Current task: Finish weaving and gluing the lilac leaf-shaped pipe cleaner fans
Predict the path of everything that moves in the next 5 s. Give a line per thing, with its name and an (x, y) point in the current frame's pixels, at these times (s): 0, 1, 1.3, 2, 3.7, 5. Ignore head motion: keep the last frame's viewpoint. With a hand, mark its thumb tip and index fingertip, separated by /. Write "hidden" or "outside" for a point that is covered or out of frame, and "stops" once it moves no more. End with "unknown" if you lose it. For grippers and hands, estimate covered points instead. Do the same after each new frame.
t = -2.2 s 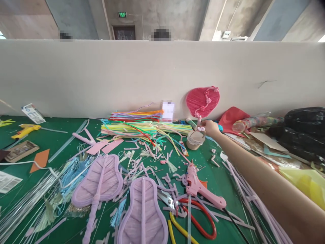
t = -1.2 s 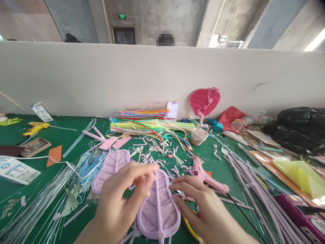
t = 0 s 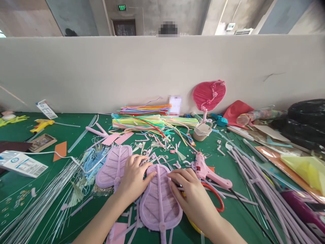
lilac leaf-shaped pipe cleaner fan: (160, 199) (161, 206) (162, 206) (162, 192) (146, 173) (154, 167)
left hand: (153, 169)/(153, 164) (153, 167)/(154, 167) (154, 167)/(155, 168) (156, 171)/(156, 172) (147, 160)/(158, 159) (145, 157)/(151, 155)
right hand: (172, 181)/(166, 177) (157, 168)/(158, 173) (159, 167)/(161, 175) (164, 159)/(165, 164) (159, 191)/(155, 187) (164, 192)/(160, 185)

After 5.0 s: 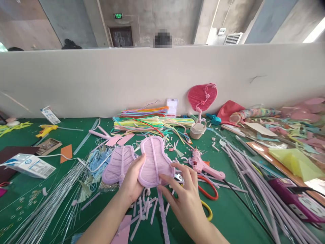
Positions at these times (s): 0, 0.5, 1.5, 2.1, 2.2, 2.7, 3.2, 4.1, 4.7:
lilac leaf-shaped pipe cleaner fan: (155, 163) (152, 162) (158, 169) (159, 171) (159, 172) (158, 172) (158, 173) (159, 180) (155, 167)
left hand: (147, 154)/(152, 152) (145, 153)/(150, 151) (151, 156)/(154, 152) (154, 158)/(156, 152) (154, 158)/(156, 152) (154, 158)/(157, 153) (153, 157)/(154, 160) (140, 132)/(140, 123) (141, 117)/(145, 105)
right hand: (165, 183)/(161, 177) (171, 184)/(169, 183) (174, 168)/(169, 163) (174, 168)/(169, 167) (174, 168)/(169, 167) (173, 168)/(170, 169) (173, 171)/(169, 170) (172, 175)/(167, 178) (178, 157)/(173, 153)

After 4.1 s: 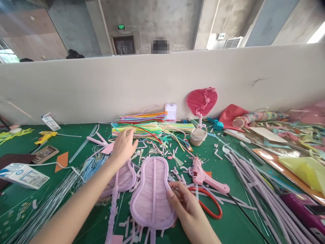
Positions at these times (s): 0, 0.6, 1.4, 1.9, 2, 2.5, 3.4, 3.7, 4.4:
lilac leaf-shaped pipe cleaner fan: (154, 195) (151, 178) (151, 183) (152, 182) (152, 182) (152, 181) (153, 183) hidden hidden
bundle of multicolored pipe cleaners: (144, 117) (144, 117) (136, 119) (140, 123) (140, 125) (140, 128) (145, 123) (142, 122) (142, 122)
left hand: (136, 139)/(137, 130) (140, 123)/(144, 111) (131, 119)/(132, 114) (137, 123)/(139, 117) (140, 126)/(140, 119) (138, 129)/(139, 123) (139, 130)/(143, 118) (142, 123)/(142, 124) (147, 141)/(152, 144)
right hand: (168, 190)/(164, 192) (176, 167)/(171, 163) (186, 161)/(181, 154) (185, 168)/(180, 156) (185, 167)/(180, 154) (187, 160)/(182, 153) (180, 162)/(176, 158) unknown

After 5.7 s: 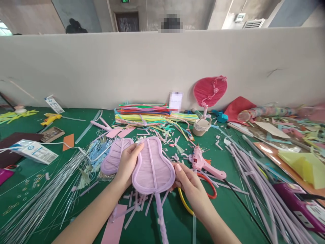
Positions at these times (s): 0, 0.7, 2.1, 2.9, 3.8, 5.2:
lilac leaf-shaped pipe cleaner fan: (153, 167) (142, 150) (161, 138) (175, 120) (156, 120) (118, 116)
lilac leaf-shaped pipe cleaner fan: (116, 157) (116, 157) (116, 157) (120, 155) (120, 117) (111, 123)
left hand: (145, 144)/(141, 153) (128, 136)/(126, 146) (139, 142)/(144, 143) (117, 178)/(108, 185) (129, 144)/(130, 137) (122, 146)/(122, 136)
right hand: (175, 165)/(165, 167) (160, 180)/(157, 179) (152, 183)/(152, 184) (168, 162)/(169, 155) (140, 155)/(144, 152) (121, 145)/(122, 146)

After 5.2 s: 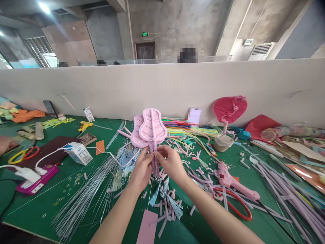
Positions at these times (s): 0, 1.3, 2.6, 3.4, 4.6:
lilac leaf-shaped pipe cleaner fan: (153, 127) (163, 136) (187, 145) (173, 150) (184, 153)
lilac leaf-shaped pipe cleaner fan: (142, 132) (162, 139) hidden (176, 152) (172, 155)
left hand: (156, 153)/(154, 144) (176, 166)/(177, 156) (176, 166)/(181, 165) (174, 162)/(173, 163) (185, 172)/(178, 157)
right hand: (155, 152)/(155, 153) (181, 156)/(180, 155) (199, 158)/(192, 151) (198, 194)/(197, 200) (191, 176)/(188, 176)

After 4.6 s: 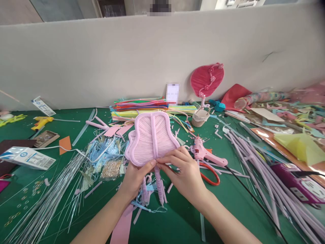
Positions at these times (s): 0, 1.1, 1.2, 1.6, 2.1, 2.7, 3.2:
lilac leaf-shaped pipe cleaner fan: (153, 139) (166, 142) (176, 142) (187, 139) (178, 134) (162, 125) (151, 126)
left hand: (154, 160)/(150, 143) (161, 165)/(158, 149) (162, 167)/(161, 150) (162, 161)/(155, 154) (166, 162)/(161, 166) (158, 155)/(160, 160) (150, 151)/(152, 157)
right hand: (160, 162)/(157, 163) (162, 159)/(160, 154) (165, 156)/(161, 149) (173, 154)/(170, 153) (169, 155)/(166, 153) (168, 151)/(167, 149) (173, 164)/(169, 163)

